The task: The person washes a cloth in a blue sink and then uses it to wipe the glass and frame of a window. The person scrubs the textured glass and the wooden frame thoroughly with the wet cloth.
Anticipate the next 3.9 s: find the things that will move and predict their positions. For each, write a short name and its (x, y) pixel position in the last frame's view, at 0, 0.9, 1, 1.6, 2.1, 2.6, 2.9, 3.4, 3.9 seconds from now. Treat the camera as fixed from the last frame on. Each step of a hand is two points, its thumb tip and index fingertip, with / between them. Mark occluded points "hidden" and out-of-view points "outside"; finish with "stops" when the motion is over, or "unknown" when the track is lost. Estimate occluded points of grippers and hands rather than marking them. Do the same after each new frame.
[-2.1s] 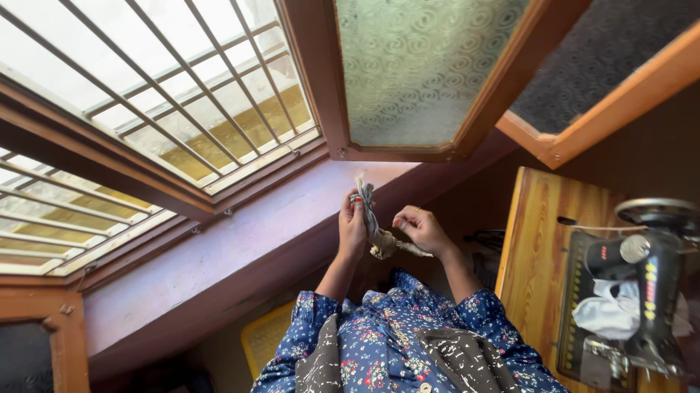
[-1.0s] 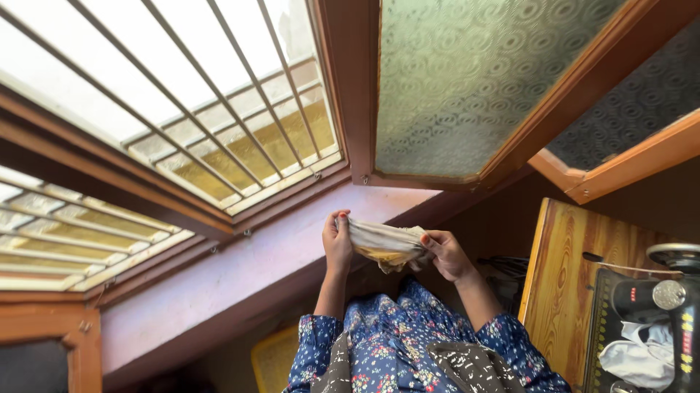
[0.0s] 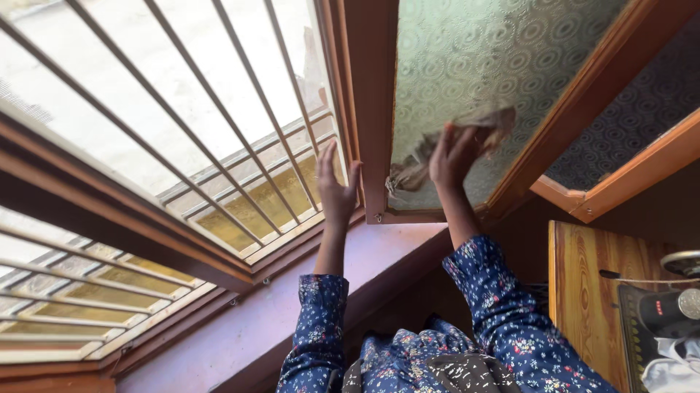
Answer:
beige cleaning cloth: (465, 140) (489, 170) (487, 169) (475, 156) (482, 134) (375, 106) (377, 197) (365, 102) (372, 213)
wooden window shutter with greenish textured glass: (476, 93) (450, 92) (448, 90) (432, 83) (452, 54) (453, 62) (439, 89) stops
left hand: (360, 161)/(333, 141) (394, 140)/(356, 133) (394, 139)/(356, 132) (391, 138)/(355, 136) (390, 138)/(355, 137) (363, 163)/(351, 147) (368, 226)/(369, 226) (359, 217)/(356, 217) (362, 245)/(364, 249)
right hand: (444, 126)/(477, 112) (516, 108)/(524, 100) (509, 103)/(518, 95) (491, 91)/(504, 86) (452, 142)/(452, 140) (358, 116)/(357, 99) (364, 188)/(376, 167) (351, 110)/(366, 88) (361, 212)/(369, 206)

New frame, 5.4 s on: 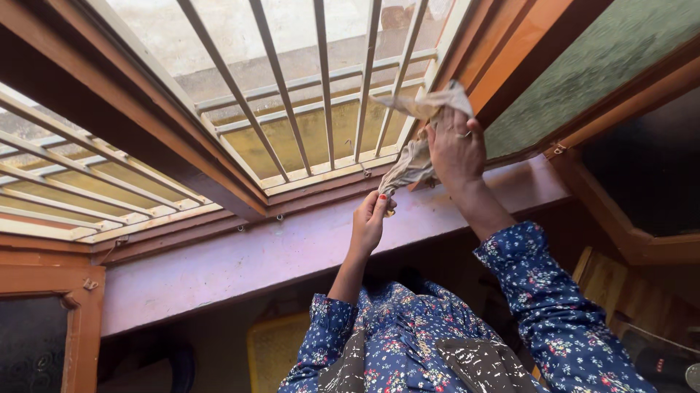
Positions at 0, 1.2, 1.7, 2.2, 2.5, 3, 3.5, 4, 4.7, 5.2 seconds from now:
beige cleaning cloth: (421, 136) (495, 215) (458, 187) (441, 208) (441, 224) (439, 227) (445, 195) (439, 222) (455, 213) (478, 206)
wooden window shutter with greenish textured glass: (580, 82) (580, 82) (580, 82) (580, 82) (580, 82) (580, 82) (580, 82) (580, 82) (601, 62) (576, 51)
left hand: (384, 194)/(392, 194) (394, 220)/(383, 207) (430, 236)/(433, 225) (401, 222)/(399, 212) (405, 227)/(402, 223) (413, 216)/(405, 209) (435, 227)/(431, 220) (412, 216)/(397, 199) (480, 142)/(443, 120) (479, 130)/(436, 105)
right hand: (429, 124)/(447, 97) (539, 204)/(536, 193) (461, 166)/(461, 154) (463, 186)/(461, 173) (447, 192)/(445, 172) (461, 187)/(458, 176) (450, 188)/(449, 173) (455, 186)/(460, 170) (459, 189)/(458, 181) (511, 174)/(516, 165)

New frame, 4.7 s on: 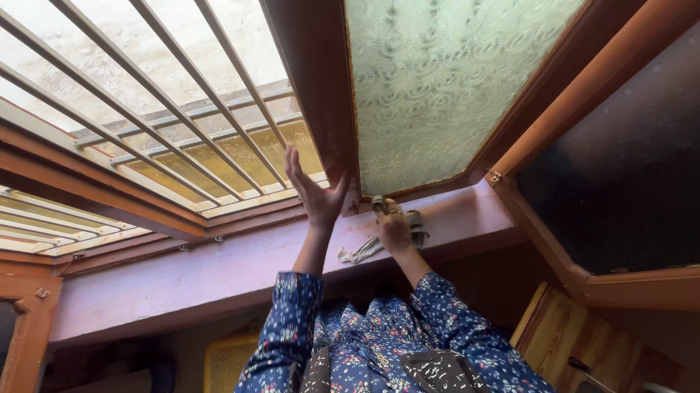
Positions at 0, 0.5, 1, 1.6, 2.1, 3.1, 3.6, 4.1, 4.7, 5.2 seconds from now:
beige cleaning cloth: (377, 238) (406, 231) (418, 221) (414, 223) (380, 224) (359, 236) (506, 124) (467, 67) (464, 162) (378, 138)
wooden window shutter with greenish textured glass: (437, 93) (433, 80) (425, 92) (430, 96) (430, 98) (435, 95) (434, 74) (434, 68) (444, 68) (448, 63)
left hand: (350, 170)/(296, 149) (360, 157)/(308, 134) (360, 157)/(315, 142) (361, 158)/(318, 143) (360, 158)/(318, 143) (359, 160)/(316, 143) (361, 159)/(319, 140) (352, 164)/(313, 145) (343, 165)/(315, 144) (341, 166)/(316, 143)
right hand: (382, 213)/(381, 205) (439, 200)/(445, 190) (457, 190)/(462, 172) (461, 172)/(464, 173) (422, 184)/(385, 193) (346, 213)/(335, 219) (490, 133)/(504, 114) (439, 74)/(458, 55) (440, 164)/(442, 156) (343, 170)/(350, 133)

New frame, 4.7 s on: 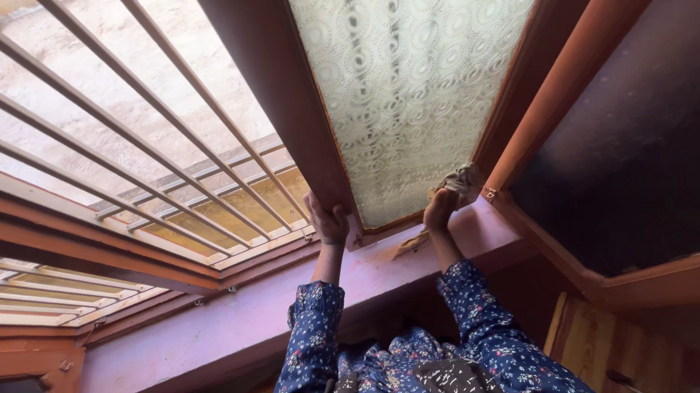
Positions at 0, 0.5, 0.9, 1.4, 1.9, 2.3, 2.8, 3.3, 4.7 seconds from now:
beige cleaning cloth: (455, 186) (368, 174) (363, 165) (355, 150) (353, 49) (347, 208) (411, 276) (434, 266) (545, 96)
wooden window shutter with greenish textured glass: (405, 109) (400, 106) (390, 105) (411, 94) (429, 123) (429, 123) (429, 123) (429, 123) (433, 56)
left hand: (339, 203)/(310, 187) (336, 204)/(311, 187) (337, 205)/(312, 186) (336, 203)/(310, 187) (317, 212)/(316, 193) (274, 224)/(272, 188) (406, 249)/(400, 225) (415, 245)/(412, 235) (341, 186)/(320, 177)
right hand: (432, 190)/(433, 182) (339, 208)/(341, 173) unknown

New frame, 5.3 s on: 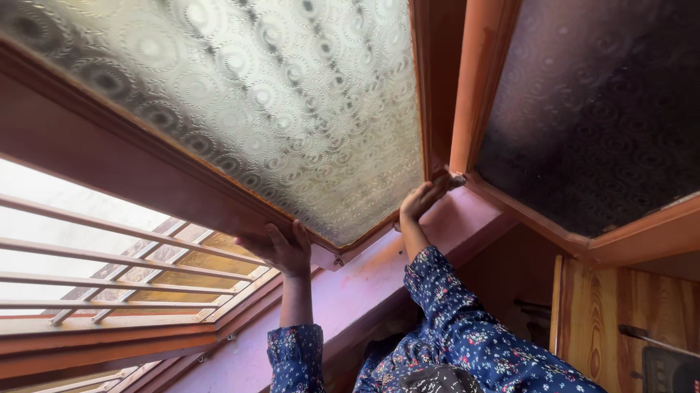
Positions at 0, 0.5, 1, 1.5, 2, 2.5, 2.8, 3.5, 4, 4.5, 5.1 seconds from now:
beige cleaning cloth: (448, 180) (392, 229) (324, 213) (357, 131) outside (402, 120) (330, 207) (246, 149) (408, 232) (450, 194) (461, 223)
wooden window shutter with greenish textured glass: (284, 109) (297, 130) (294, 118) (277, 85) (270, 66) (296, 84) (315, 92) (324, 114) (320, 133) (358, 127) (377, 131)
left hand: (298, 223)/(268, 225) (300, 218)/(272, 219) (298, 218)/(278, 210) (300, 219)/(277, 214) (301, 220)/(278, 216) (304, 217)/(278, 213) (301, 220)/(283, 210) (306, 250)/(265, 235) (339, 242)/(294, 245) (320, 276)/(287, 263) (325, 318)/(315, 288)
right hand: (430, 178)/(450, 171) (385, 215)/(389, 216) (315, 246)/(303, 218) (354, 95)/(380, 51) outside (396, 81)/(451, 46) (325, 199)/(323, 178) (238, 177)/(228, 139) (419, 202)/(416, 192) (449, 166)/(452, 138) (462, 198)/(475, 170)

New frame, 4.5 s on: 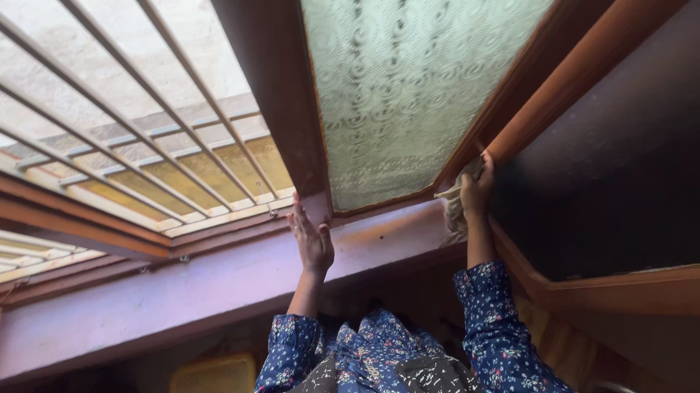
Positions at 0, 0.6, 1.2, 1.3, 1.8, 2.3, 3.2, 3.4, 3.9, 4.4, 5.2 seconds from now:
beige cleaning cloth: (457, 199) (457, 228) (443, 355) (438, 381) outside outside (344, 318) (385, 332) (356, 331) (320, 275) (321, 308)
wooden window shutter with greenish textured glass: (405, 104) (423, 112) (428, 172) (424, 189) (397, 239) (397, 252) (436, 195) (431, 214) (421, 232) (419, 235) (418, 240)
left hand: (323, 226)/(295, 201) (316, 265)/(310, 235) (316, 350)/(323, 334) (307, 364)/(314, 347) outside/(305, 392) outside (352, 318)/(336, 296) (386, 340)/(382, 318) (375, 339)/(390, 324) (324, 275)/(324, 256) (330, 275)/(337, 265)
right hand: (468, 173)/(481, 150) (469, 206)/(490, 186) (465, 318)/(477, 305) (463, 331)/(472, 318) (385, 382)/(415, 371) outside (450, 341)/(445, 312) (432, 356)/(445, 329) (437, 346)/(462, 334) (422, 352)/(459, 346) (419, 353)/(456, 351)

